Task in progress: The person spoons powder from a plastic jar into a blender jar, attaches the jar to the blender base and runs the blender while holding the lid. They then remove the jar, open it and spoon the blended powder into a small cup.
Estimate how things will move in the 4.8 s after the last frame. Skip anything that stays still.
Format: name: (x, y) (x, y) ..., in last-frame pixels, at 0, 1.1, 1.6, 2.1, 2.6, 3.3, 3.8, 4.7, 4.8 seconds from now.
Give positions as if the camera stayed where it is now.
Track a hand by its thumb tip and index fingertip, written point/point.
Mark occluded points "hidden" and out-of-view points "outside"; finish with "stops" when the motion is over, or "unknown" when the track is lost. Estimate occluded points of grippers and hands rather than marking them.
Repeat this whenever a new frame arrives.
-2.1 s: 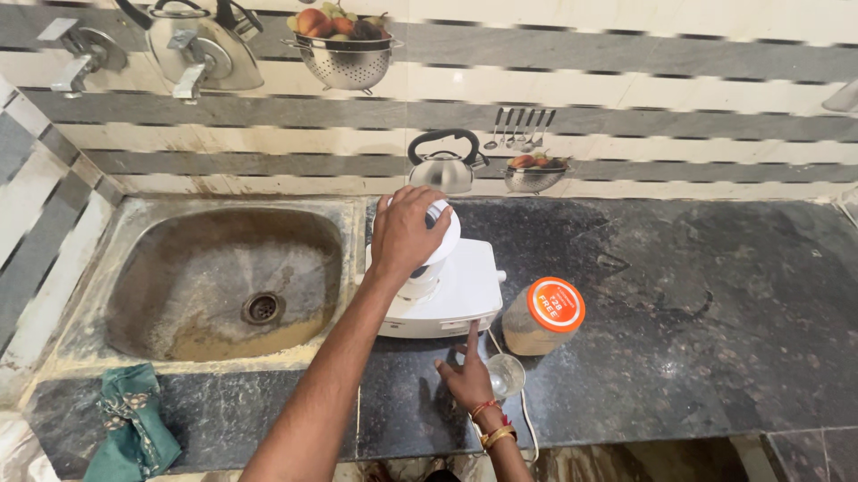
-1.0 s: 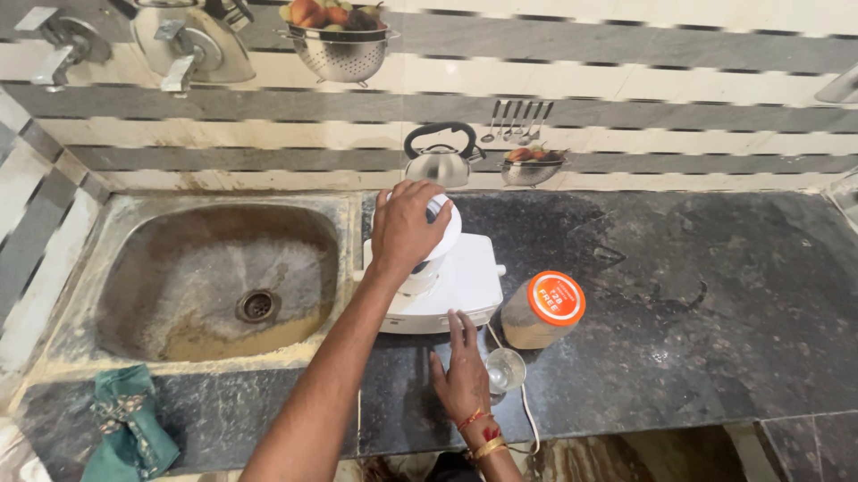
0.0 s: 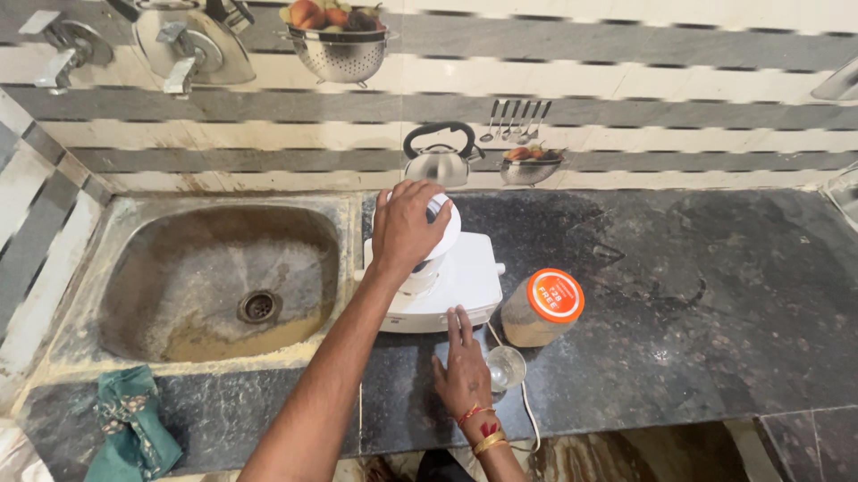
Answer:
right hand: (437, 359)/(456, 307) (446, 362)/(475, 316) (443, 364)/(457, 332) (444, 365)/(456, 301) (459, 360)/(458, 305) (457, 360)/(456, 306) (451, 364)/(457, 308) (437, 369)/(457, 307) (437, 369)/(456, 307)

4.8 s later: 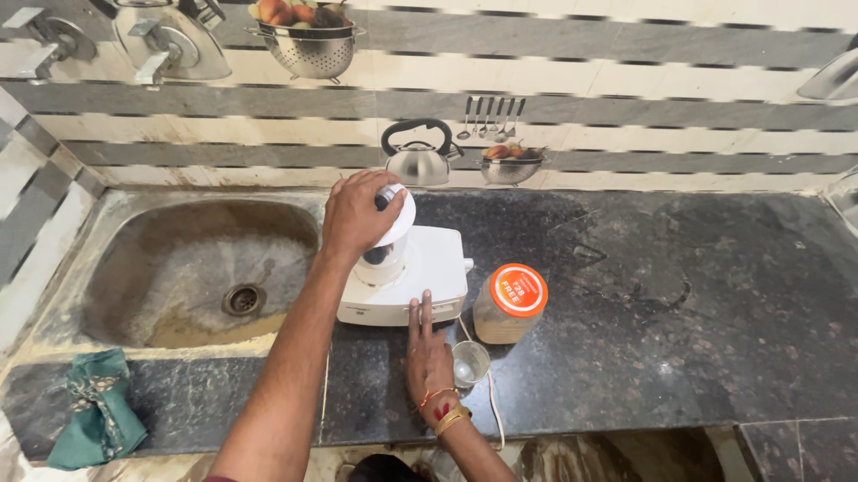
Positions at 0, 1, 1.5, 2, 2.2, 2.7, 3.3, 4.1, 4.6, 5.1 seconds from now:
right hand: (400, 363)/(419, 301) (403, 362)/(434, 309) (405, 367)/(432, 314) (397, 352)/(421, 292) (398, 360)/(420, 296) (403, 358)/(420, 296) (403, 358)/(420, 297) (406, 359)/(419, 297) (403, 359)/(420, 297) (400, 371)/(421, 309)

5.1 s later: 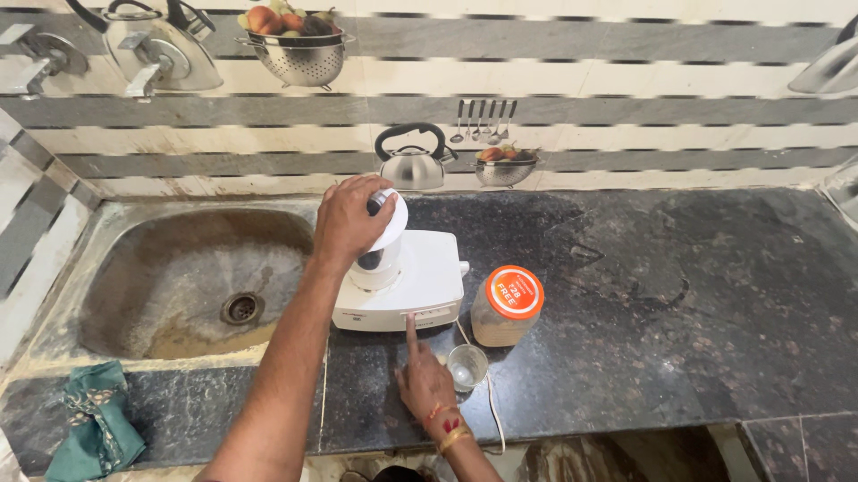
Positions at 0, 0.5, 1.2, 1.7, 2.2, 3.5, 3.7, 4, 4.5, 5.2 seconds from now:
right hand: (399, 375)/(419, 312) (404, 371)/(424, 313) (399, 366)/(420, 315) (395, 349)/(417, 291) (396, 367)/(414, 303) (410, 354)/(446, 311) (412, 355)/(444, 312) (398, 357)/(417, 310) (399, 364)/(413, 300) (401, 362)/(413, 301)

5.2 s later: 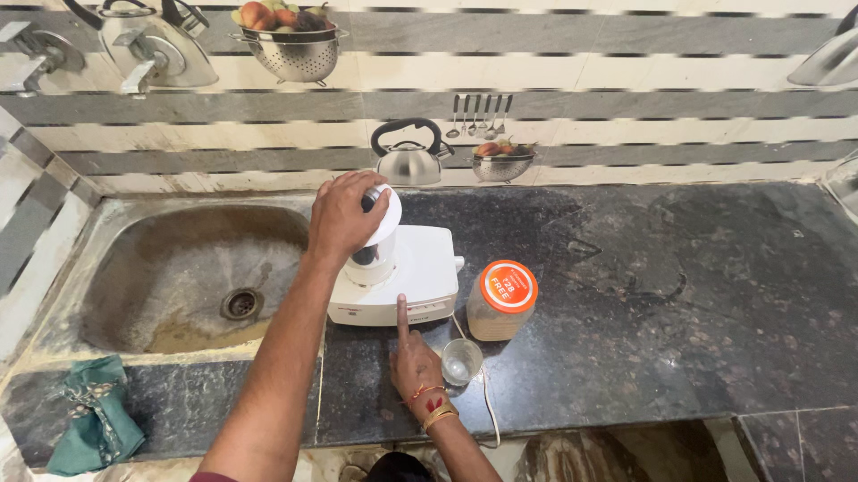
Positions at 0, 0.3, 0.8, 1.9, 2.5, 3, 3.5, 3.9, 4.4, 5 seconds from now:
right hand: (396, 359)/(407, 298) (397, 358)/(408, 297) (396, 361)/(407, 298) (404, 359)/(437, 308) (395, 367)/(412, 326) (397, 363)/(411, 299) stops

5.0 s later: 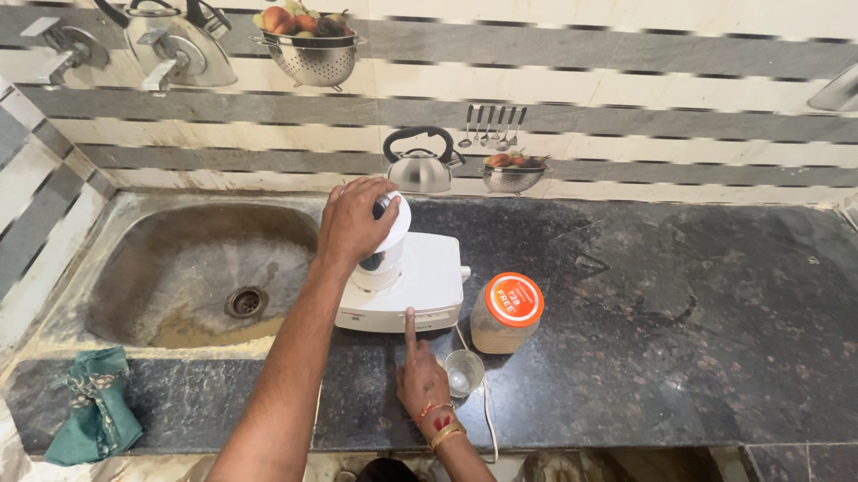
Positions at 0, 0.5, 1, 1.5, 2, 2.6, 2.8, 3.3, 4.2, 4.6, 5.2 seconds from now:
right hand: (403, 371)/(418, 310) (401, 371)/(430, 317) (395, 371)/(420, 327) (404, 370)/(417, 305) (411, 369)/(418, 308) (403, 369)/(418, 309) (403, 368)/(419, 307) (406, 368)/(419, 307) (404, 366)/(421, 307) (397, 371)/(421, 315) (400, 373)/(412, 345)

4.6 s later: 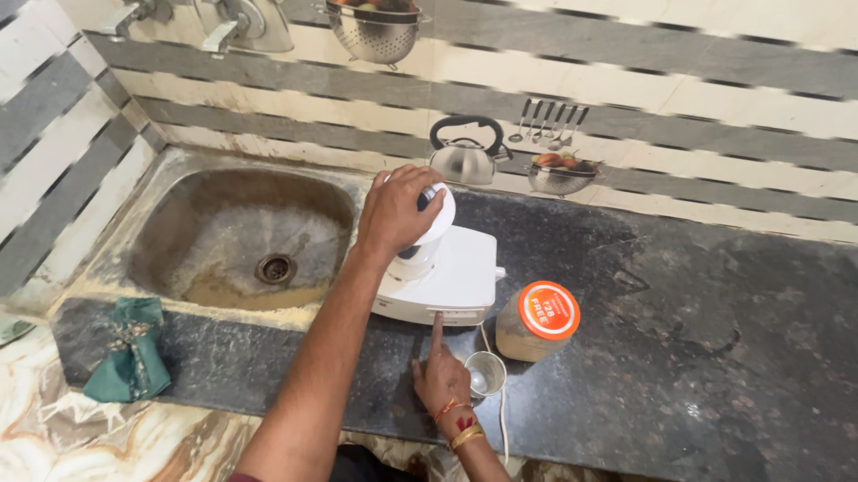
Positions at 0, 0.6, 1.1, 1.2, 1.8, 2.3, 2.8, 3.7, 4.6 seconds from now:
right hand: (417, 366)/(448, 314) (420, 369)/(435, 343) (440, 365)/(458, 339) (440, 365)/(455, 342) (452, 378)/(465, 349) (455, 368)/(472, 342) (441, 355)/(468, 317) (417, 352)/(442, 296) (408, 356)/(439, 298)

